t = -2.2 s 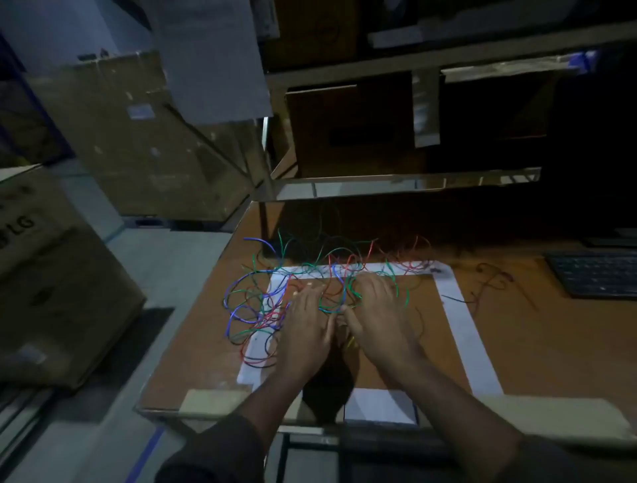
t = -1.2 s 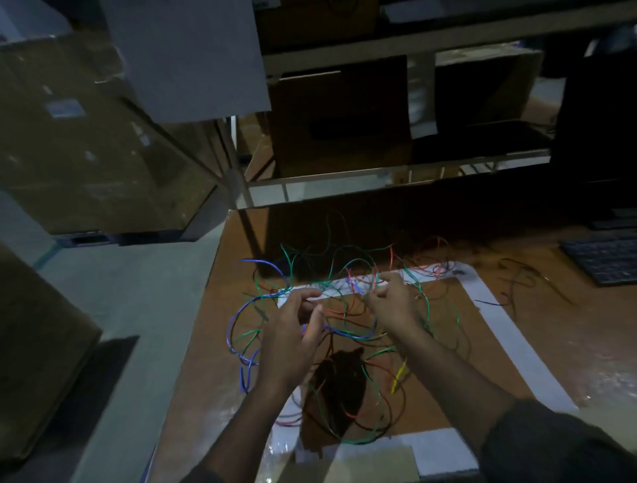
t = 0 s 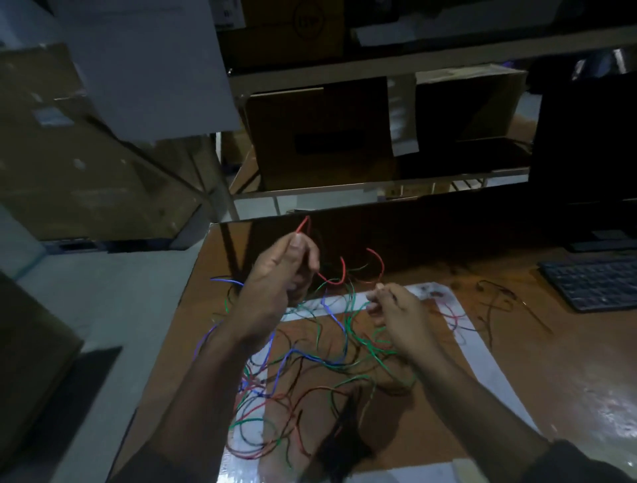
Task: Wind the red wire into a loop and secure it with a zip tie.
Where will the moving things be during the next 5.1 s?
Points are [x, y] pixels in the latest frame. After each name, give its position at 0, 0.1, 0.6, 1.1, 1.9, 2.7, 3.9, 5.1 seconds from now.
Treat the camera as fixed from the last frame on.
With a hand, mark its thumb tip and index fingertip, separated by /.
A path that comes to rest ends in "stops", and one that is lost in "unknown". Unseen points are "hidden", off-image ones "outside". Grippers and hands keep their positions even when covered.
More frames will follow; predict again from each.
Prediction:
red wire: [323, 274] [346, 276] [400, 261] [367, 268] [369, 257] [364, 283] [320, 277] [342, 274]
left hand: [301, 237]/[316, 264] [323, 243]/[340, 272] [396, 357]/[390, 343] [381, 274]/[390, 272] [338, 242]/[350, 257] [358, 274]/[366, 299] [308, 243]/[325, 249] [332, 259]/[342, 285]
right hand: [378, 283]/[368, 299] [377, 269]/[355, 298] [388, 251]/[389, 270] [371, 283]/[385, 305] [395, 287]/[390, 308] [385, 262]/[386, 288] [346, 317]/[335, 329] [365, 256]/[366, 274]

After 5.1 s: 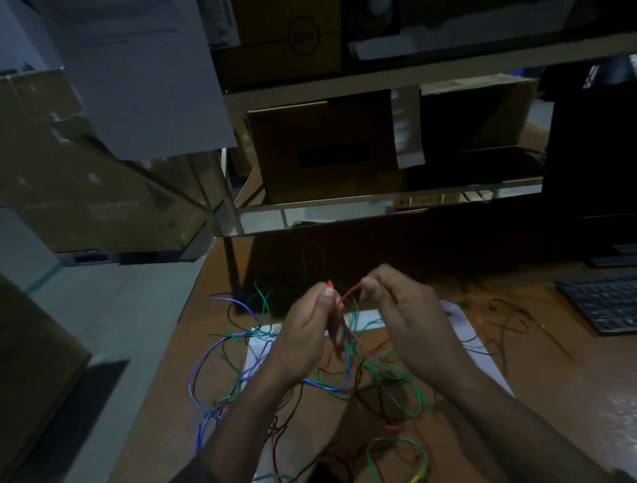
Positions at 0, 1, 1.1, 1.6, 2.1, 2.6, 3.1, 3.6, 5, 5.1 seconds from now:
red wire: [340, 297] [360, 293] [342, 276] [351, 292] [307, 269] [359, 283] [302, 254] [288, 252] [323, 272] [353, 290]
left hand: [329, 280]/[341, 307] [344, 274]/[360, 295] [319, 257]/[334, 272] [339, 282]/[351, 309] [282, 239]/[294, 251] [347, 268]/[356, 301] [276, 229]/[289, 232] [269, 227]/[288, 216] [330, 267]/[338, 291] [341, 267]/[355, 305]
right hand: [362, 279]/[365, 299] [381, 263]/[393, 292] [369, 276]/[377, 314] [375, 276]/[377, 294] [352, 314]/[362, 341] [368, 272]/[364, 288] [372, 307]/[358, 311] [353, 333]/[358, 339] [378, 282]/[376, 299] [396, 252]/[390, 270]

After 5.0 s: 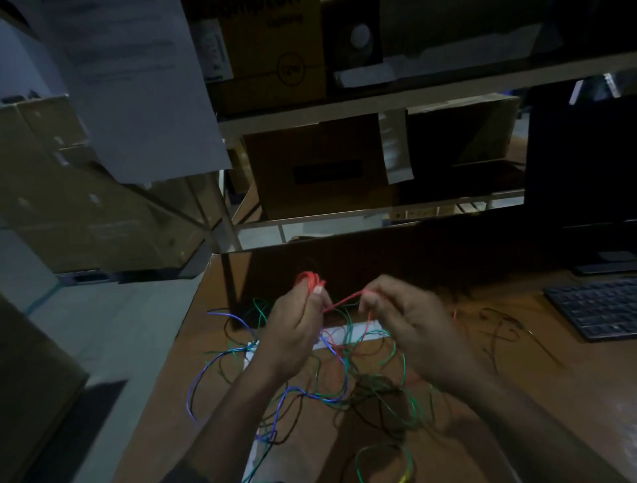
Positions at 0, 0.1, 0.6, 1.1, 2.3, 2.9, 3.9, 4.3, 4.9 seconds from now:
red wire: [312, 285] [340, 301] [276, 256] [351, 298] [292, 269] [277, 262] [272, 263] [352, 304] [306, 288]
left hand: [318, 280]/[327, 303] [328, 280]/[343, 316] [264, 237]/[288, 248] [334, 277]/[344, 306] [306, 268]/[329, 276] [265, 241]/[299, 240] [293, 262]/[316, 252] [329, 279]/[344, 314] [320, 284]/[334, 299]
right hand: [361, 293]/[360, 309] [377, 264]/[373, 282] [326, 358]/[338, 368] [373, 278]/[379, 305] [344, 322]/[355, 338] [341, 335]/[353, 350] [337, 331]/[349, 347] [365, 275]/[376, 299] [337, 324]/[347, 330]

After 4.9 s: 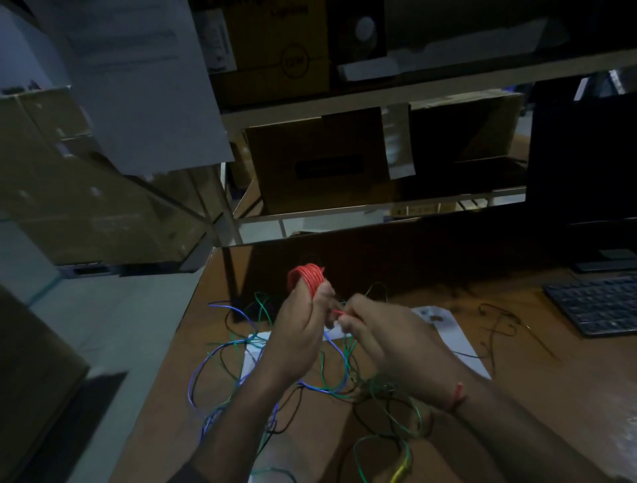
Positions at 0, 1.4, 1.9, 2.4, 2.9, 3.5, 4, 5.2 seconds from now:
red wire: [308, 280] [314, 281] [317, 277] [318, 276] [360, 297] [382, 307] [437, 322] [447, 369]
left hand: [322, 277]/[335, 292] [304, 265]/[321, 271] [297, 257]/[318, 256] [318, 261]/[342, 259] [355, 268]/[375, 305] [369, 272]/[395, 312] [412, 283]/[443, 325] [445, 350]/[447, 361]
right hand: [338, 315]/[348, 322] [353, 354]/[356, 350] [367, 326]/[370, 305] [343, 335]/[343, 331] [362, 297]/[370, 294] [388, 307]/[399, 302] [434, 309]/[432, 299] [449, 337]/[448, 346]

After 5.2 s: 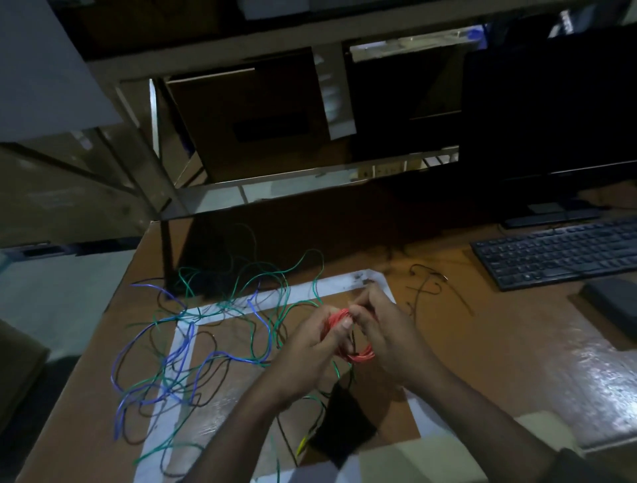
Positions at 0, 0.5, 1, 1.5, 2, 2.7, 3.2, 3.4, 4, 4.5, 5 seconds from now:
red wire: [348, 335] [360, 357] [363, 346] [368, 323] [360, 304] [351, 297] [345, 292] [350, 292] [359, 291] [368, 288] [374, 290]
black zip tie: hidden hidden hidden [392, 314] [395, 282] [389, 301] [375, 296] [371, 294] [370, 279] [368, 267] [387, 270]
left hand: [348, 316]/[351, 327] [358, 332]/[364, 348] [353, 321]/[358, 337] [355, 305]/[361, 321] [346, 289]/[362, 296] [350, 278]/[359, 285] [339, 272]/[350, 277] [346, 271]/[356, 274] [342, 264]/[359, 290] [353, 264]/[371, 262] [364, 265]/[378, 262]
right hand: [349, 304]/[353, 312] [361, 323]/[360, 332] [379, 308]/[369, 311] [396, 311]/[398, 307] [394, 287]/[393, 290] [369, 296]/[371, 297] [363, 298]/[356, 289] [370, 300]/[364, 291] [368, 306]/[369, 301] [373, 301]/[374, 293] [382, 282]/[389, 271]

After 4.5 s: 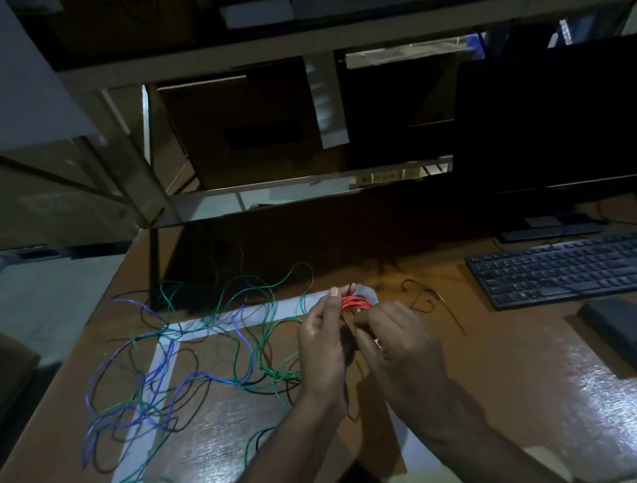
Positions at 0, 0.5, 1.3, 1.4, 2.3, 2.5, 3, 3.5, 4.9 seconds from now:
red wire: [351, 312] [357, 316] [355, 318] [356, 318] [354, 319] [354, 319] [356, 320] [355, 323] [359, 326]
black zip tie: [350, 291] [368, 297] [368, 294] [370, 293] [368, 294] [369, 293] [370, 295] [367, 299] [378, 294]
left hand: [335, 287]/[355, 284] [347, 288]/[362, 285] [357, 290]/[368, 290] [356, 290]/[367, 291] [354, 289]/[365, 288] [356, 289]/[365, 289] [358, 292]/[368, 291] [356, 295]/[366, 293] [357, 295]/[371, 298]
right hand: [356, 325]/[358, 318] [365, 307]/[372, 296] [374, 298]/[373, 293] [375, 297]/[373, 293] [374, 296]/[372, 295] [374, 298]/[372, 296] [374, 298]/[374, 297] [371, 302]/[370, 304] [397, 276]/[385, 285]

